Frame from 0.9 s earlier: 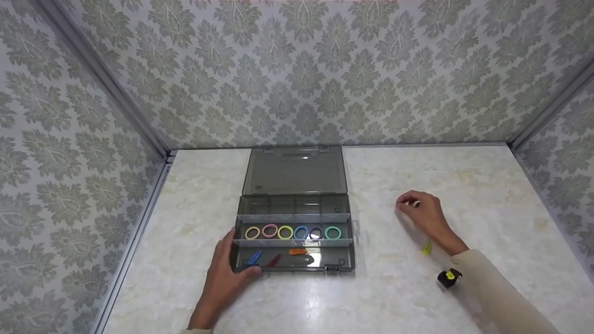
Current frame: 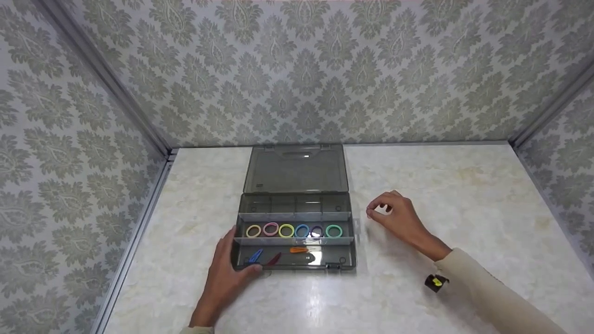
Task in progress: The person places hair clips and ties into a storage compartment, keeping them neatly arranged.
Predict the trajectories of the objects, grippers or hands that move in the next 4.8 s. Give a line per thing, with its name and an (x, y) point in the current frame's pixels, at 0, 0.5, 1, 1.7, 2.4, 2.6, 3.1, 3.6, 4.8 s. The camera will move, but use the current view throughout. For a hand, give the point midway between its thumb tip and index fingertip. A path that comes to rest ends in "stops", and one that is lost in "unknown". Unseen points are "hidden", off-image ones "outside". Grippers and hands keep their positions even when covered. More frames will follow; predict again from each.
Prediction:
right hand: (361, 210) (347, 220) (334, 231) (318, 249) (312, 249) (311, 249) (328, 245) (353, 244) (409, 239)

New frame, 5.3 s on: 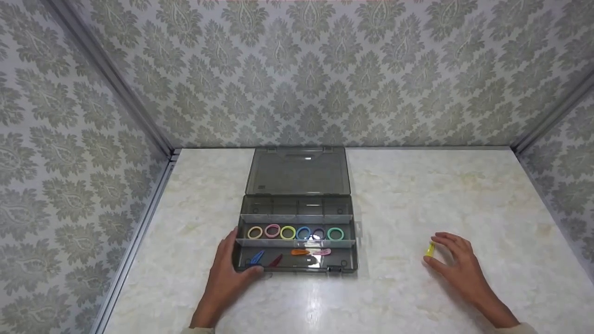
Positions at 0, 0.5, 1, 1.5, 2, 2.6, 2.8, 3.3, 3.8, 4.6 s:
yellow hair clip: (430, 250) (430, 250) (429, 252) (430, 254) (424, 245) (394, 233) (384, 231) (366, 230) (349, 238) hidden
right hand: (420, 246) (422, 248) (421, 248) (424, 249) (420, 245) (392, 233) (382, 231) (364, 229) (346, 237) (336, 253)

